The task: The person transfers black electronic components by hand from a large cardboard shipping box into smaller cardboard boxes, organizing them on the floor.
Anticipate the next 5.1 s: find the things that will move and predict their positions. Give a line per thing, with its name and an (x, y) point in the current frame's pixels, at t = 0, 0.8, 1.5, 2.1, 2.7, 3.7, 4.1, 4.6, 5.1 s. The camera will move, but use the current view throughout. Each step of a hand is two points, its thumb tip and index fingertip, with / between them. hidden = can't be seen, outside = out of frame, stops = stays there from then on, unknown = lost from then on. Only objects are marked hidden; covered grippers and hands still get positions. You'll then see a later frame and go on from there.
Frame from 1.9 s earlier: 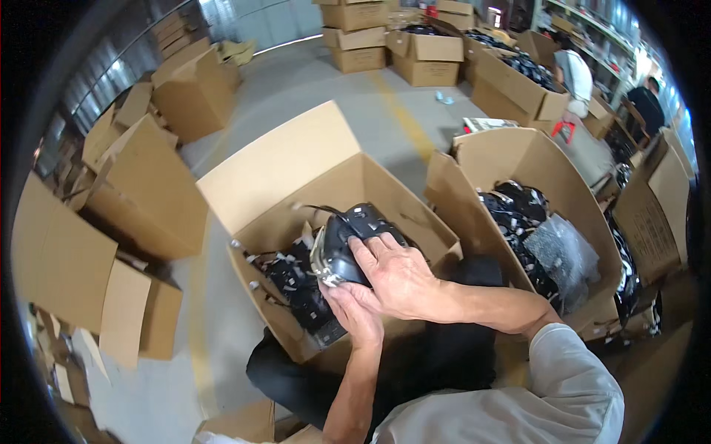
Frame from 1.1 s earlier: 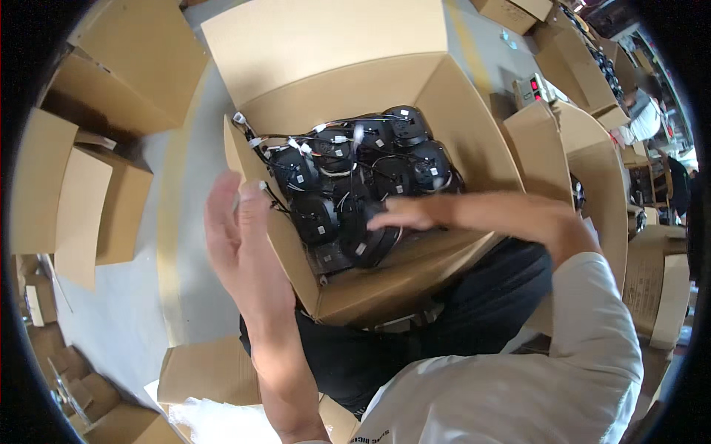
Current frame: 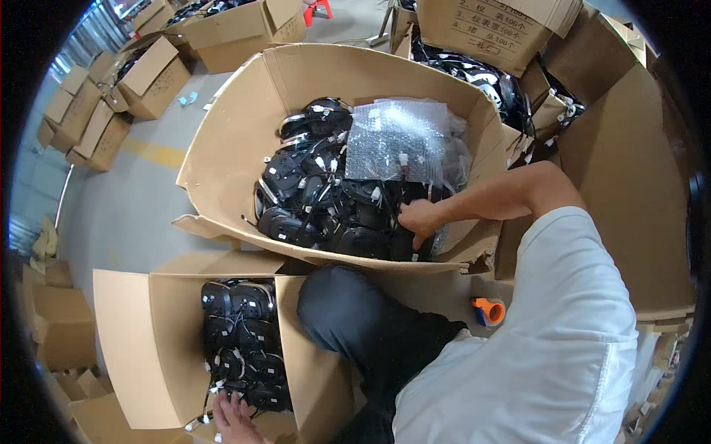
black instrument panel with cable: (409, 239) (200, 392) (244, 389) (210, 418) (299, 340) hidden hidden hidden hidden
black instrument panel with cable: hidden (315, 201) (268, 392) (226, 418) (296, 337) hidden hidden hidden hidden
black instrument panel with cable: hidden hidden hidden hidden hidden (308, 201) (211, 386) (229, 439) (232, 408)
black instrument panel with cable: hidden hidden hidden hidden hidden hidden hidden (278, 218) (179, 269)
left hand: (220, 400)/(217, 393) (201, 399)/(191, 395) (238, 407)/(230, 388) (220, 442)/(203, 433) (227, 420)/(207, 417) (247, 347)/(233, 332) (203, 361)/(199, 321) outside/(229, 432) (246, 397)/(239, 388)
right hand: (409, 248)/(411, 226) (316, 210)/(333, 195) (250, 393)/(211, 369) (228, 415)/(202, 401) (300, 347)/(308, 331) (282, 138)/(299, 151) (80, 281)/(97, 318) (305, 228)/(307, 220) (195, 203)/(188, 191)

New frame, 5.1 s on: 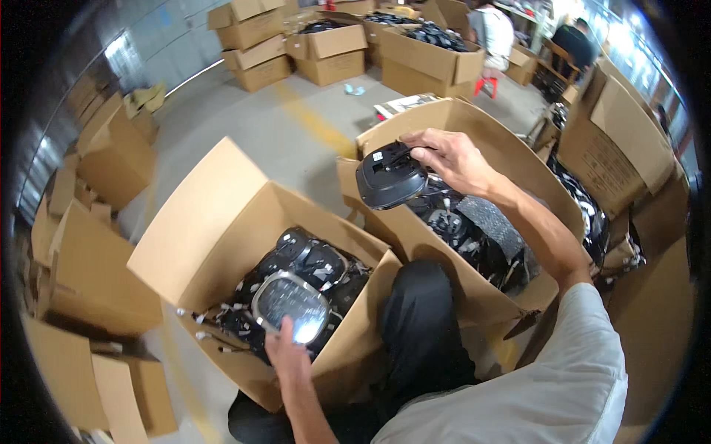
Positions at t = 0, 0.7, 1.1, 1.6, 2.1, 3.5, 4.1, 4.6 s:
black instrument panel with cable: (291, 307) (274, 372) (236, 300) (332, 287) (348, 284) hidden hidden hidden
black instrument panel with cable: (391, 175) (270, 374) (242, 297) (332, 285) (348, 284) hidden hidden hidden
rectangular bubble wrap sheet: (489, 224) (489, 224) (489, 224) (489, 224) (489, 224) (525, 123) (258, 309) (276, 329)
left hand: (286, 318)/(282, 309) (295, 361)/(296, 333) (248, 307)/(247, 297) (355, 292)/(346, 286) (248, 328)/(230, 320) (374, 224)/(331, 185) (209, 303)/(211, 309) (240, 332)/(221, 330)
right hand: (416, 154)/(408, 144) (279, 335)/(269, 329) (297, 271)/(295, 264) (322, 235)/(320, 225) (328, 231)/(329, 230) (489, 86)/(482, 93) (361, 154)/(357, 144) (438, 180)/(439, 179)

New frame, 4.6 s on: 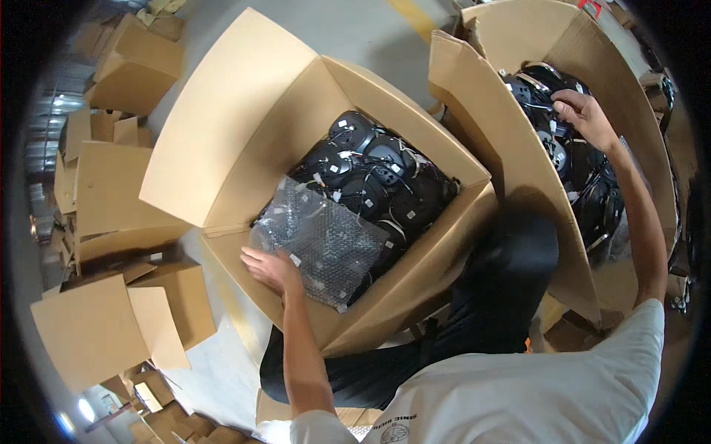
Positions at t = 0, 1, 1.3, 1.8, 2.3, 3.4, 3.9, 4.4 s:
rectangular bubble wrap sheet: (319, 242) (317, 238) (292, 246) stops
crumpled bubble wrap sheet: hidden (651, 175) hidden (579, 53) (418, 29) (328, 208) (307, 151) (340, 177)
crumpled bubble wrap sheet: hidden (632, 216) (655, 231) (285, 125) (163, 385) hidden hidden hidden
left hand: (277, 248)/(255, 247) (328, 233)/(308, 211) (563, 164)/(536, 53) (195, 208)/(193, 175) outside (249, 262)/(242, 227) (334, 221)/(329, 195) (323, 230)/(342, 239)
right hand: (559, 103)/(555, 100) (669, 115)/(664, 128) unknown

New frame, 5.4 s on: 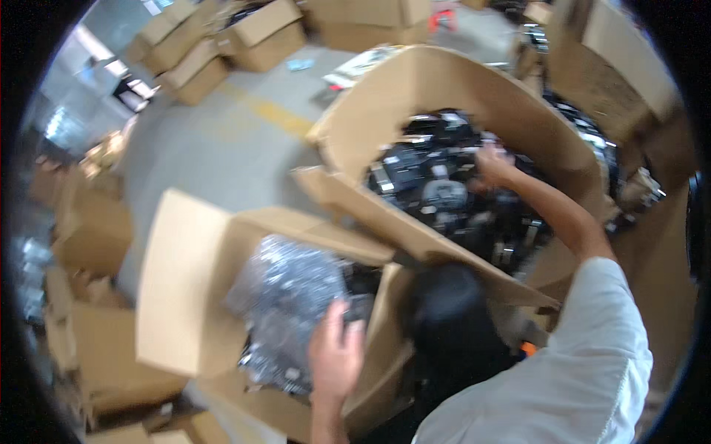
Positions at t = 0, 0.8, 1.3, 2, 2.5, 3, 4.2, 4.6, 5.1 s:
black instrument panel with cable: (480, 172) (369, 289) (292, 338) (329, 376) (266, 347) (250, 361) hidden hidden (253, 353)
black instrument panel with cable: hidden hidden (492, 156) (342, 364) (261, 342) (248, 359) hidden hidden (249, 350)
black instrument panel with cable: hidden hidden hidden hidden hidden hidden (254, 302) (276, 370) (332, 381)
black instrument panel with cable: hidden hidden hidden hidden hidden hidden (482, 238) (454, 234) (339, 410)
left hand: (360, 327)/(343, 306) (376, 320)/(351, 300) (285, 381)/(273, 364) (333, 426)/(303, 398) (207, 419)/(205, 412) (220, 421)/(220, 409) (238, 319)/(248, 293) (265, 384)/(271, 368) (289, 381)/(309, 353)
right hand: (472, 173)/(477, 141) (526, 197)/(512, 162) (512, 182)/(507, 156) (328, 421)/(301, 368) (249, 360)/(257, 351) (263, 388)/(264, 366) (457, 188)/(460, 154) (456, 236)/(458, 223) (356, 380)/(323, 402)

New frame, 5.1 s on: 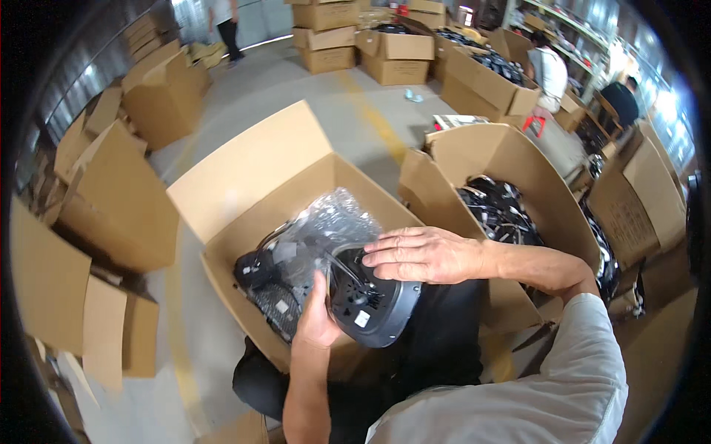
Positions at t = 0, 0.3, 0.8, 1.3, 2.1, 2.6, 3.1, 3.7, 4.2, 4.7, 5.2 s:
black instrument panel with cable: (355, 294) (317, 295) (290, 246) (301, 237) (301, 237) hidden hidden hidden hidden hidden hidden
black instrument panel with cable: (372, 297) (320, 291) (288, 241) stops
black instrument panel with cable: hidden hidden hidden hidden (524, 215) (482, 279) (382, 311) (309, 303) (325, 215) (305, 226) hidden
black instrument panel with cable: hidden hidden hidden hidden hidden (444, 198) (420, 311) (319, 298) (329, 210) (306, 222) (329, 210)
left hand: (323, 273)/(349, 264) (305, 293)/(305, 273) (295, 279)/(275, 271) (346, 320)/(338, 311) (369, 321)/(357, 310) (480, 289)/(474, 268) (356, 301)/(377, 291) (291, 311)/(292, 285) (281, 282)/(252, 264) (258, 300)/(246, 289) (359, 288)/(360, 282)
right hand: (404, 272)/(377, 271) (337, 230)/(314, 224) (294, 231)/(302, 233) (430, 168)/(408, 171) (534, 207)/(531, 204) (515, 153)/(495, 152) (508, 223)/(485, 251) (313, 206)/(303, 219) (323, 214)/(323, 225) (293, 241)/(302, 242) (511, 261)/(533, 252)

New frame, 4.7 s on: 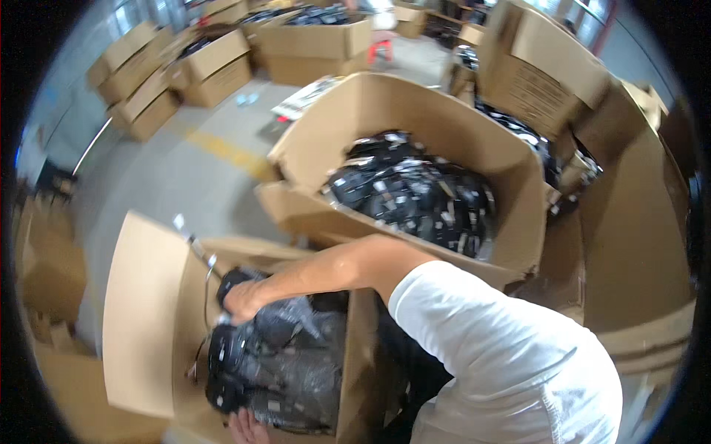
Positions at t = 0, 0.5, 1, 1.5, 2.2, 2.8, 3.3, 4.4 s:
black instrument panel with cable: (238, 292) hidden hidden hidden (230, 387) hidden hidden hidden
black instrument panel with cable: (235, 289) (250, 260) stops
black instrument panel with cable: hidden (488, 190) (501, 125) (324, 357) (317, 417) (266, 384) stops
black instrument panel with cable: hidden hidden (508, 145) (331, 380) (322, 434) (267, 389) stops
black instrument panels with cables: hidden hidden hidden hidden hidden hidden (474, 163) (497, 194)
left hand: (253, 428)/(234, 415) (333, 352)/(330, 342) (328, 370)/(321, 356) (333, 378)/(305, 357) (338, 428)/(293, 406) outside (242, 430)/(229, 420) (385, 332)/(380, 315)
right hand: (237, 320)/(246, 311) (472, 200)/(491, 177) (514, 125)/(507, 124) (376, 346)/(346, 309) (340, 423)/(265, 374) (269, 387)/(267, 373) (477, 164)/(483, 155) (506, 175)/(500, 164)

